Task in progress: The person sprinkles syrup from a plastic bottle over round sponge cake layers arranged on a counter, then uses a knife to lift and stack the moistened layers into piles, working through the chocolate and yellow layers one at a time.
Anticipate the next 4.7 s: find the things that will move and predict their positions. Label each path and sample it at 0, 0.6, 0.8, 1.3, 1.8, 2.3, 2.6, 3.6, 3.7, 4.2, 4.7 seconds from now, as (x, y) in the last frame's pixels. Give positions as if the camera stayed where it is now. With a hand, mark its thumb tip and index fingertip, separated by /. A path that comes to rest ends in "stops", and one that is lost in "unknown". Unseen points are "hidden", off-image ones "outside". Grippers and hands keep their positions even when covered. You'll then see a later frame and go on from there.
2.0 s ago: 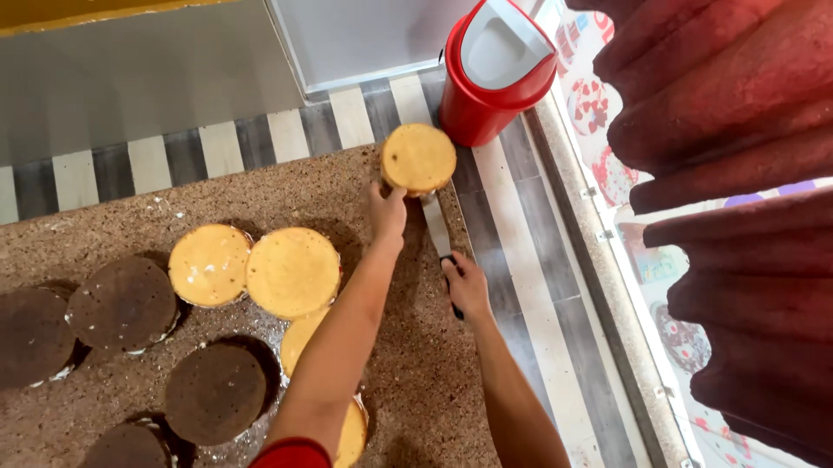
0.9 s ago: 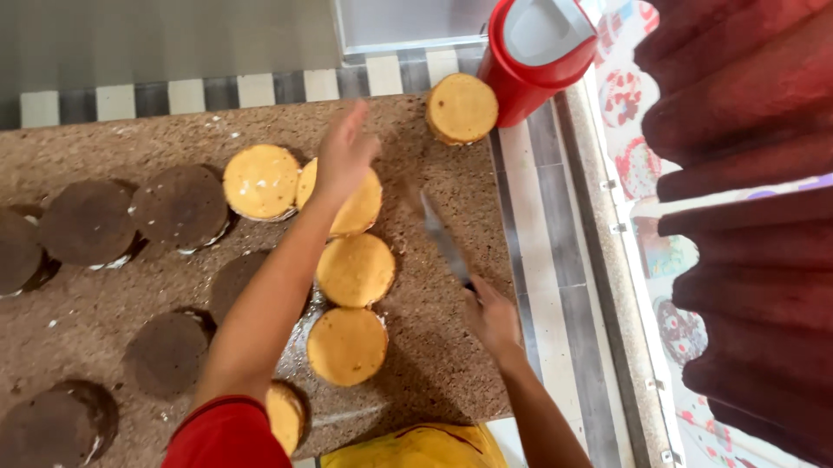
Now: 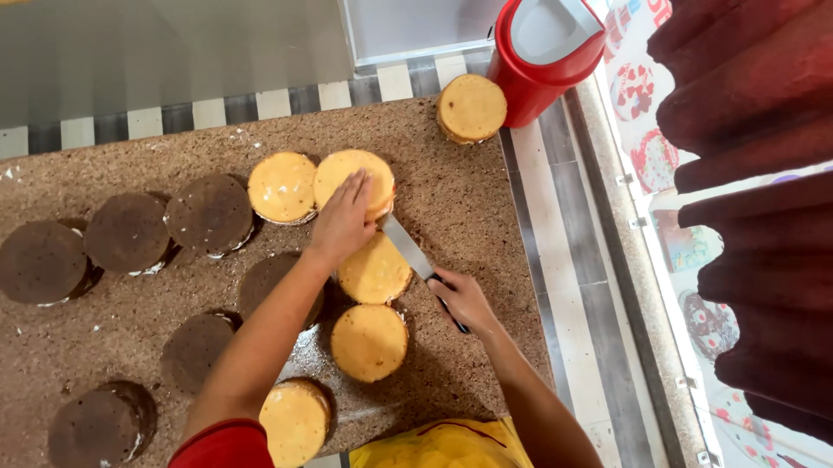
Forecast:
long palette knife with black handle: (418, 263) (505, 261) (508, 270) (456, 333) (495, 351) (523, 351) (500, 428) (534, 412) (542, 436) (390, 292) (432, 398)
yellow sponge cake: (354, 186) (476, 179) stops
yellow sponge cake: (375, 270) (375, 270) (375, 270) (376, 271) (455, 281) (497, 242) stops
yellow sponge cake: (368, 342) (368, 342) (368, 342) (368, 342) (368, 342) (368, 342) (370, 348) (508, 307) stops
yellow sponge cake: hidden (355, 201) (355, 201) (355, 201) (355, 201) (355, 201) (355, 201) (355, 201) (355, 201) (355, 200) (396, 316)
left hand: (368, 223)/(367, 176) (472, 216)/(456, 191) (478, 218)/(477, 208) (394, 289)/(389, 266) (465, 310)/(459, 279) (487, 275)/(488, 260) (425, 344)/(419, 314) (493, 345)/(488, 341) (489, 342)/(484, 338) (366, 225)/(362, 203) (407, 378)/(403, 345)
right hand: (434, 288)/(430, 292) (508, 283)/(504, 273) (516, 298)/(510, 293) (483, 357)/(477, 357) (502, 376)/(496, 366) (535, 386)/(529, 379) (537, 460)/(535, 448) (542, 450)/(537, 442) outside (400, 314)/(401, 305) (445, 433)/(450, 414)

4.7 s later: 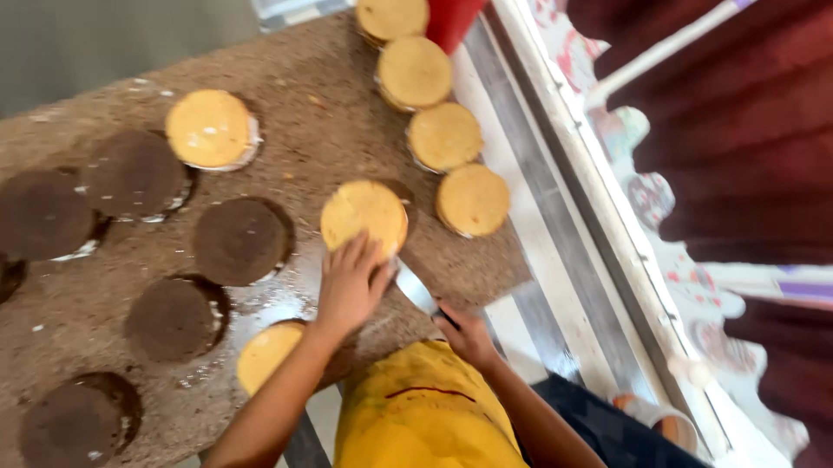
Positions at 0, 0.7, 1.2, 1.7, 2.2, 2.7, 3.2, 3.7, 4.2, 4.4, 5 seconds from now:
long palette knife with black handle: (419, 295) (504, 356) (429, 306) (408, 249) (378, 165) (350, 103) (373, 195) (289, 176) (350, 141) (386, 207) (376, 353)
yellow sponge cake: (364, 221) (489, 267) (498, 268) stops
yellow sponge cake with cream flecks: (211, 129) (211, 129) (211, 129) (211, 129) (211, 129) (211, 129) (211, 129) (205, 118) (318, 35) (320, 27) (315, 38)
left hand: (389, 269)/(378, 241) (483, 299)/(480, 289) (472, 299)/(468, 293) (275, 369)/(290, 334) (227, 373)/(239, 339) (249, 343)/(257, 313) (221, 178)/(215, 160) (234, 131)/(227, 115) (319, 83)/(315, 83) (309, 66)/(303, 49) (289, 374)/(275, 349)
right hand: (438, 321)/(440, 306) (507, 378)/(504, 367) (442, 356)/(443, 347) (392, 283)/(398, 273) (384, 211)/(391, 200) (364, 145)/(374, 139) (405, 219)/(404, 203) (307, 189)/(304, 182) (362, 169)/(360, 166) (418, 246)/(416, 237) (404, 358)/(401, 350)

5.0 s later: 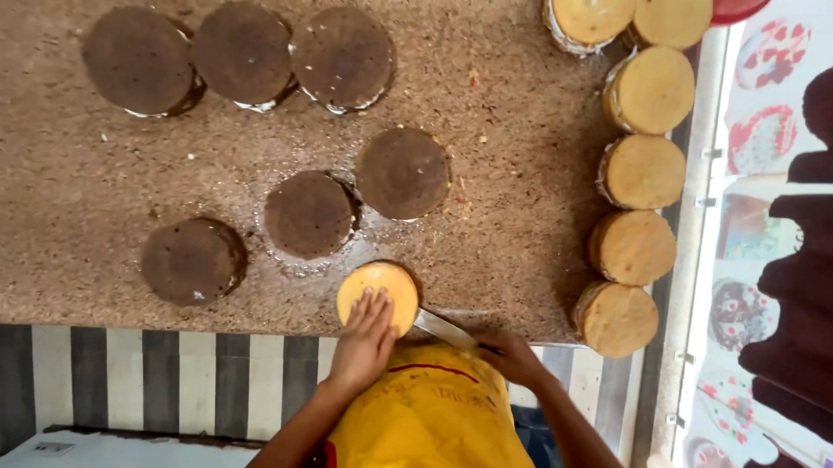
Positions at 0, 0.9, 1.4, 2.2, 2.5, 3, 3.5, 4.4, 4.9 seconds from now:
long palette knife with black handle: (456, 335) (552, 214) (501, 175) (440, 252) (462, 279) (522, 303) (413, 267) (439, 352) (506, 369)
yellow sponge cake: (377, 299) (559, 92) stops
chocolate sponge cake: (404, 173) (404, 173) (404, 173) (393, 174) (425, 194) (556, 175) stops
chocolate sponge cake: (310, 214) (310, 214) (310, 214) (310, 214) (310, 214) (310, 214) (310, 214) (421, 277) (543, 256)
left hand: (390, 321)/(387, 292) (520, 129)/(512, 120) (443, 123)/(439, 100) (413, 209)/(408, 181) (463, 229)/(450, 193) (516, 202)/(522, 183) (364, 246)/(364, 206) (418, 318)/(416, 281) (506, 280)/(514, 258)
right hand: (483, 356)/(480, 345) (548, 253)/(545, 244) (494, 227)/(500, 215) (451, 283)/(449, 273) (470, 299)/(465, 287) (508, 338)/(509, 330) (431, 320)/(440, 300) (441, 380)/(446, 364) (486, 415)/(494, 404)

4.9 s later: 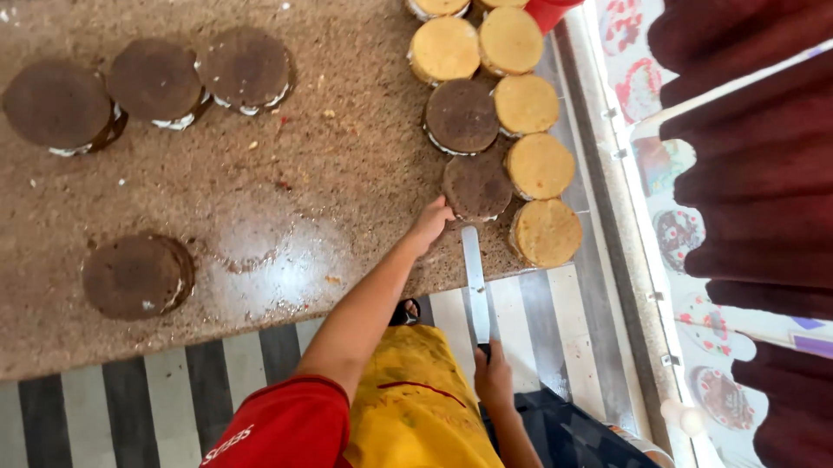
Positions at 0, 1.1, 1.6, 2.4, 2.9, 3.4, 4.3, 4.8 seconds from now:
long palette knife with black handle: (478, 299) (384, 146) (386, 67) (337, 75) (311, 115) (369, 77) (221, 126) (361, 158)
chocolate sponge cake with cream flecks: (246, 69) (246, 69) (246, 69) (246, 69) (247, 68) (349, 6) (372, 7) (372, 7)
chocolate sponge cake: (156, 81) (156, 81) (156, 81) (156, 81) (156, 81) (156, 81) (151, 69) (341, 80)
left hand: (451, 214)/(454, 197) (73, 308)/(86, 292) (167, 243)/(171, 229) (198, 143)/(202, 134) (260, 79)/(258, 58) (327, 14)/outside (174, 80)/(169, 65) (315, 99)/(304, 82)
right hand: (471, 346)/(476, 337) (384, 191)/(393, 185) (391, 116)/(402, 108) (360, 109)/(366, 99) (332, 132)/(329, 129) (366, 93)/(363, 92) (232, 142)/(234, 140) (355, 175)/(355, 171)

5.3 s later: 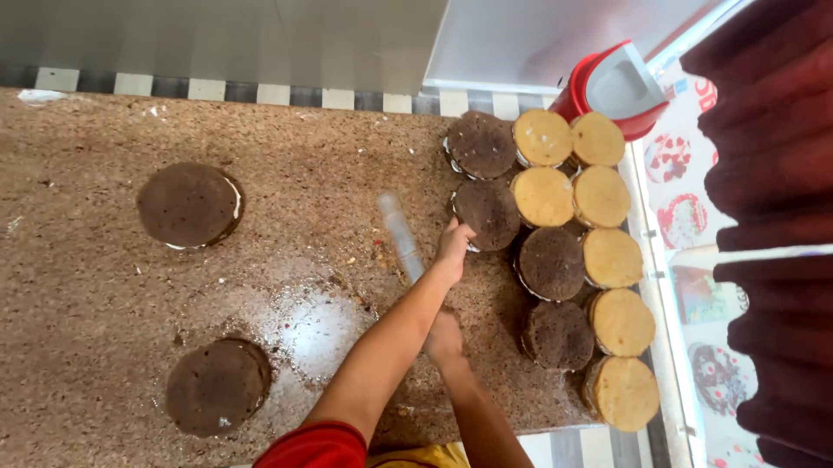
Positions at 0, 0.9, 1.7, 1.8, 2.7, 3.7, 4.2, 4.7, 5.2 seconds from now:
long palette knife with black handle: (409, 256) (360, 192) (390, 345) (396, 401) (452, 398) (238, 277) (334, 455) outside (389, 346)
chocolate sponge cake: (216, 386) (216, 386) (205, 404) (203, 402) (445, 313) (482, 293) stops
chocolate sponge cake: (189, 205) (189, 205) (189, 205) (189, 205) (189, 205) (180, 203) (310, 340) (488, 373) (493, 369)
left hand: (471, 231)/(471, 216) (215, 463)/(199, 429) (177, 410)/(166, 373) (192, 418)/(185, 383) (426, 355)/(424, 323) (198, 226)/(194, 202) (321, 400)/(326, 359) (468, 385)/(454, 361) (269, 380)/(259, 350)
right hand: (431, 311)/(437, 307) (390, 225)/(397, 220) (407, 411)/(415, 392) (414, 456)/(421, 431) (446, 429)/(445, 426) (249, 305)/(255, 294) outside outside (386, 403)/(394, 384)

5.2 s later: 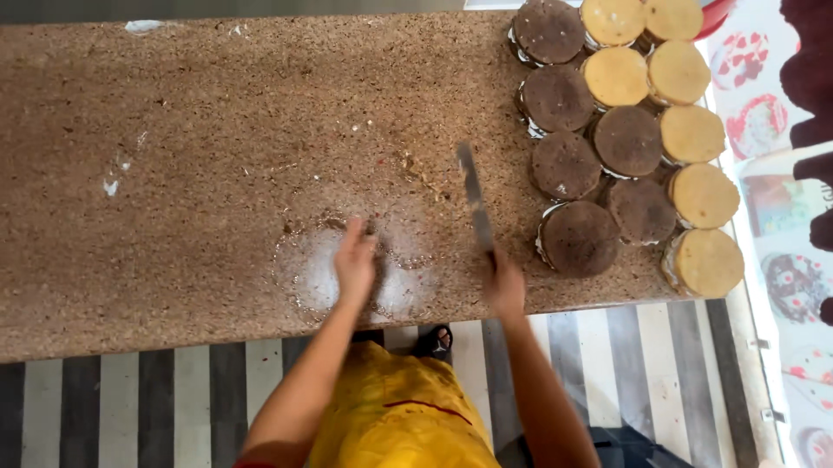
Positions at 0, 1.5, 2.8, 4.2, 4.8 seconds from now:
long palette knife with black handle: (479, 214) (463, 265) (488, 247) (463, 163) (429, 228)
left hand: (379, 241)/(366, 220) (370, 183)/(367, 173) (157, 243)/(116, 250) (302, 176)/(282, 144) (241, 263)/(200, 241)
right hand: (481, 264)/(485, 250) (460, 308)/(458, 298) (484, 299)/(492, 287) (465, 207)/(469, 205) (464, 250)/(467, 241)

